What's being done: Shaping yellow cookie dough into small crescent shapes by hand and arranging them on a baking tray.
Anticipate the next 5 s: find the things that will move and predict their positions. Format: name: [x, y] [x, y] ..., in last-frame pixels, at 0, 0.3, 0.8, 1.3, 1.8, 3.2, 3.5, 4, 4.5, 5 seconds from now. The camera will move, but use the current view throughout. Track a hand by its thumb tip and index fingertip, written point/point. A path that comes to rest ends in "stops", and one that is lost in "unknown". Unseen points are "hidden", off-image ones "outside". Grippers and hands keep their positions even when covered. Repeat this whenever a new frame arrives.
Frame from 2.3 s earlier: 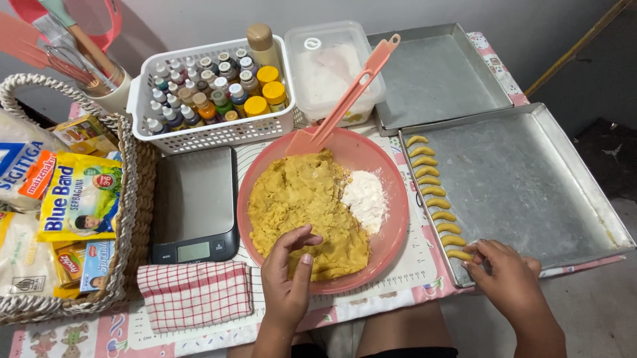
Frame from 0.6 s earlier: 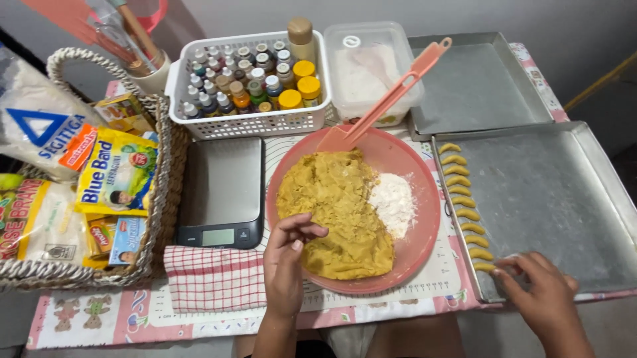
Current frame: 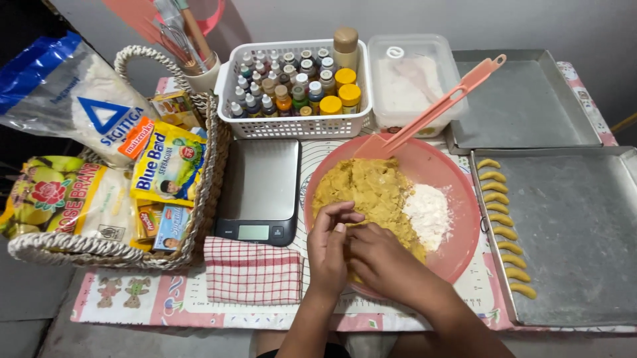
left hand: [341, 224]/[351, 206] [320, 229]/[343, 209] [322, 228]/[343, 210] [332, 229]/[345, 211] [338, 227]/[348, 211] [343, 229]/[350, 212] stops
right hand: [345, 260]/[341, 256] [342, 261]/[333, 250] [351, 267]/[354, 258] [377, 247]/[372, 236] [392, 235]/[385, 225] [392, 247]/[387, 234] [396, 237]/[394, 232] [397, 231]/[389, 227] [396, 224]/[393, 224] [400, 243]/[384, 229]

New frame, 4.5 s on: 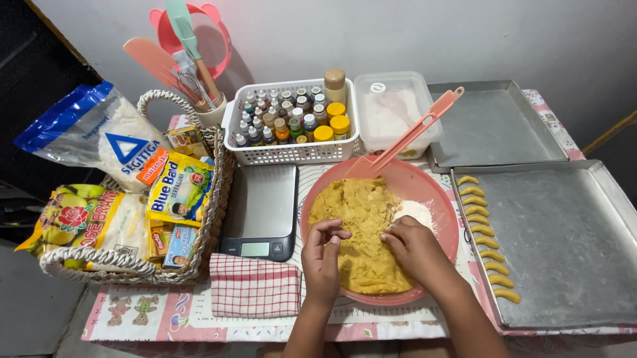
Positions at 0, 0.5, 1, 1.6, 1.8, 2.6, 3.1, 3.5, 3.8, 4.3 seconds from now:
left hand: [334, 237]/[340, 223] [335, 238]/[340, 224] [335, 238]/[340, 223] [328, 240]/[350, 214] [335, 240]/[354, 214] [354, 240]/[364, 219] [359, 230]/[362, 217] [353, 236]/[356, 223] [338, 234]/[358, 213] [311, 246]/[346, 204]
right hand: [385, 236]/[383, 237] [390, 254]/[374, 242] [384, 254]/[376, 236] [355, 274]/[356, 245] [358, 282]/[352, 263] [375, 302]/[391, 263] [336, 328]/[392, 248] [345, 318]/[408, 247] [373, 293]/[401, 231] [339, 301]/[316, 255]

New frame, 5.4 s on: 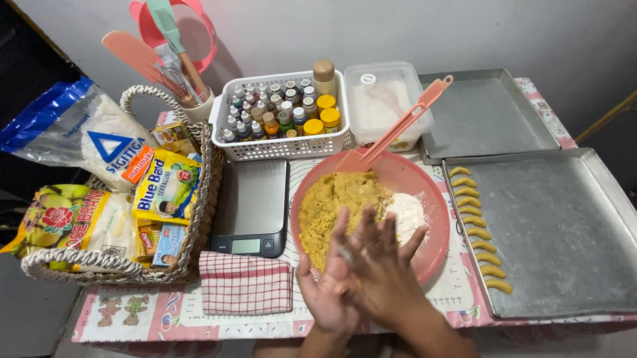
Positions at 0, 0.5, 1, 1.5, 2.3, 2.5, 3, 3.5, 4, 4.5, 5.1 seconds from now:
small yellow dough piece: hidden [345, 284] hidden hidden [345, 286] hidden hidden hidden hidden [355, 292] [349, 293]
left hand: [304, 252]/[346, 208] [334, 239]/[371, 219] [305, 245]/[359, 214] [306, 248]/[358, 216] [311, 254]/[367, 223] [304, 252]/[361, 219] [307, 252]/[367, 221] [315, 252]/[373, 224] [308, 250]/[371, 225] [331, 252]/[371, 231] [322, 252]/[360, 221]
right hand: [332, 292]/[335, 231] [344, 278]/[320, 226] [310, 310]/[304, 246] [318, 300]/[312, 235] [314, 317]/[321, 237] [306, 346]/[298, 269] [312, 338]/[303, 255] outside/[280, 298] [306, 352]/[288, 280] [351, 310]/[321, 247] [351, 330]/[332, 293]

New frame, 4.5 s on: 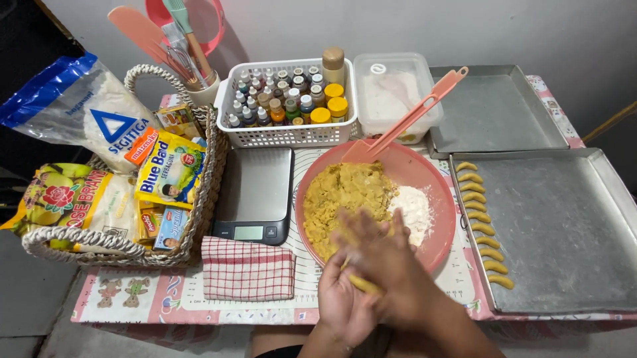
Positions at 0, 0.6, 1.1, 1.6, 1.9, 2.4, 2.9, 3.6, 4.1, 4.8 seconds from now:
small yellow dough piece: [364, 284] [360, 283] [365, 292] [363, 298] [360, 291] [363, 286] [438, 260] [520, 293] [515, 295] [514, 293]
left hand: [340, 244]/[382, 224] [333, 243]/[371, 214] [342, 250]/[381, 222] [318, 254]/[359, 212] [327, 251]/[361, 211] [351, 269]/[350, 210] [379, 279]/[346, 203] [366, 244]/[359, 210] stops
right hand: [363, 301]/[332, 238] [359, 322]/[341, 284] [365, 323]/[367, 266] [360, 305]/[352, 284] [359, 305]/[356, 278] [362, 293]/[361, 278] [430, 274]/[436, 260] [518, 303]/[514, 293] [525, 305]/[516, 299] [527, 303]/[516, 301]

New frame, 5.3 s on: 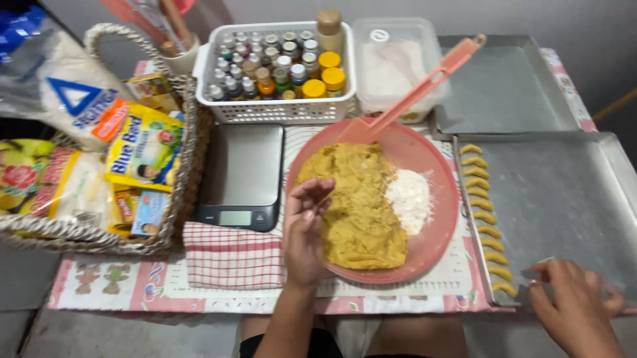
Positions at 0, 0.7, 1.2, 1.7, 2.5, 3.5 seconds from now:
left hand: [314, 214]/[319, 183] [326, 205]/[334, 187] [332, 210]/[339, 189] stops
right hand: [531, 286]/[527, 273] [371, 228]/[362, 207] [382, 232]/[366, 210] [366, 241]/[367, 245] [372, 233]/[367, 224] [385, 236]/[378, 230]

